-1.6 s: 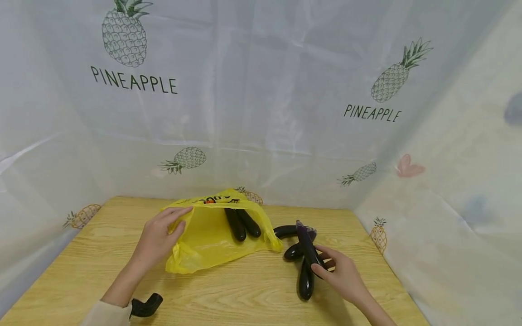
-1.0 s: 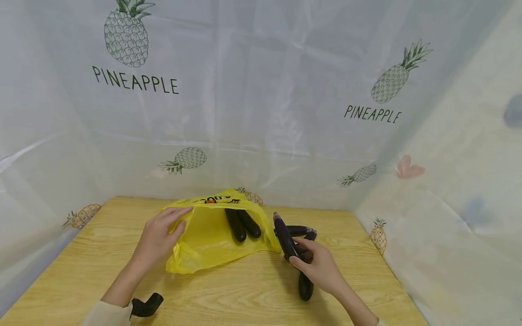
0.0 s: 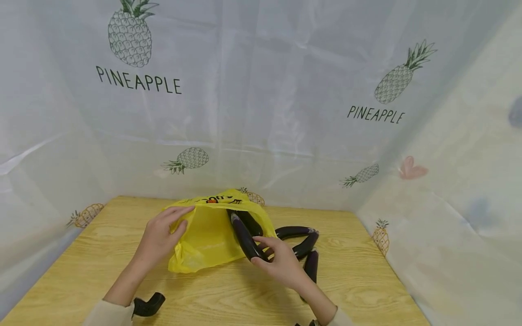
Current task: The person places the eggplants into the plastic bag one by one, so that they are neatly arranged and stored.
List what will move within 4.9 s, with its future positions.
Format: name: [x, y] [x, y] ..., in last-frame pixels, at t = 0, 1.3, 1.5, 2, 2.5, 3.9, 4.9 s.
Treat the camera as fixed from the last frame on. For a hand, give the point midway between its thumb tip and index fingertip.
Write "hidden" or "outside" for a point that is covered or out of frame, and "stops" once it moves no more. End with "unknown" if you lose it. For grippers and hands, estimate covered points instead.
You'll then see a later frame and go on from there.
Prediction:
dark purple eggplant: [245, 238] [235, 230] [233, 232] [231, 232] [229, 227] stops
right hand: [252, 251] [236, 240] [235, 242] [235, 245] [232, 240] [229, 236] [271, 250]

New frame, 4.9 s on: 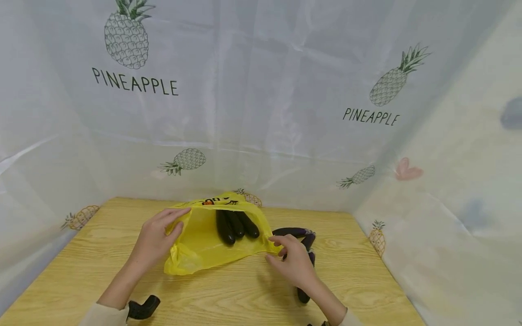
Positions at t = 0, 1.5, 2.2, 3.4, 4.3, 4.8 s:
dark purple eggplant: [307, 279] [310, 277] [319, 275] [325, 261] [273, 247] [246, 241]
right hand: [268, 252] [309, 279] [321, 281] [329, 270] [277, 255] [250, 252]

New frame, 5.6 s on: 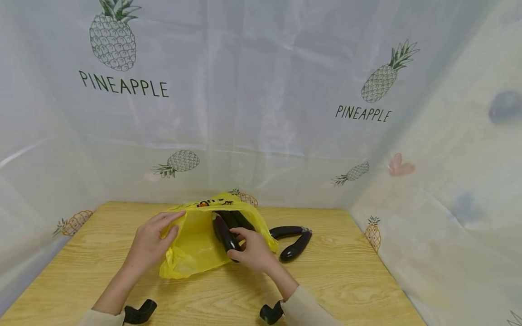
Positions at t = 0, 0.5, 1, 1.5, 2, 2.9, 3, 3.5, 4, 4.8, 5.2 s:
dark purple eggplant: [226, 236] [221, 237] [219, 237] [215, 240] [212, 241] [209, 236] stops
right hand: [227, 245] [222, 245] [219, 246] [215, 248] [214, 250] [212, 246] [211, 245] [211, 244] [211, 243] [231, 238] [263, 237]

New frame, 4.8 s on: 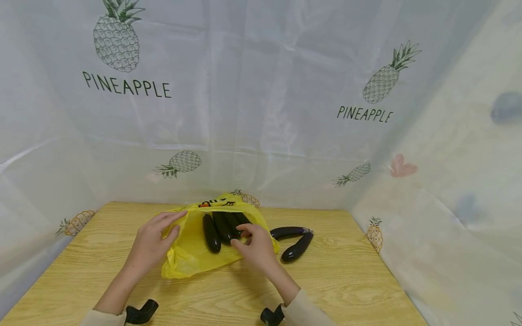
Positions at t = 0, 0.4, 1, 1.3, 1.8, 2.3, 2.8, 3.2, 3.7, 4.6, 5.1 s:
dark purple eggplant: [298, 248] [298, 248] [298, 248] [296, 251] [303, 252] [306, 247] [309, 248] [309, 248] [308, 250] [298, 243] [278, 242]
right hand: [233, 238] [265, 238] [288, 247] [289, 254] [295, 259] [301, 261] [309, 263] [314, 262] [316, 262] [308, 256] [289, 255]

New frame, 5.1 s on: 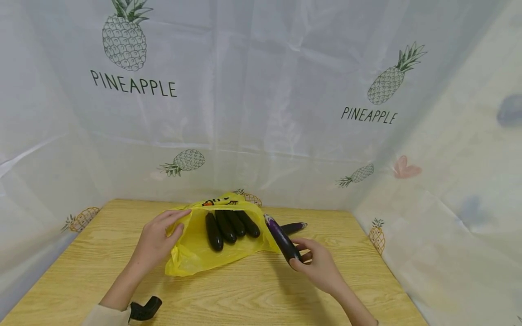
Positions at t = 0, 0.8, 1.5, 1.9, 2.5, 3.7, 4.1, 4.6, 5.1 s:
dark purple eggplant: [282, 241] [247, 241] [221, 240] [213, 241] [206, 244] [201, 241] stops
right hand: [292, 254] [253, 255] [226, 253] [218, 254] [209, 256] [205, 253] [203, 250] stops

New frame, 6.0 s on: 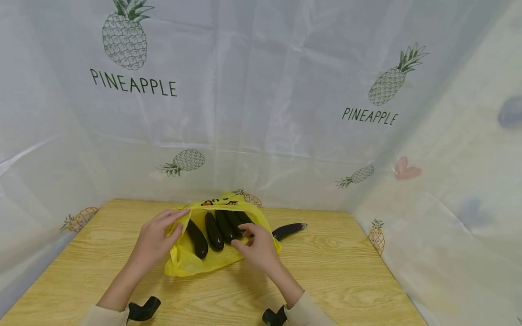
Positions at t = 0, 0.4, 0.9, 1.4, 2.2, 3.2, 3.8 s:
right hand: [234, 238] [269, 226] [282, 225] [280, 228] [283, 233] [294, 238] [296, 241]

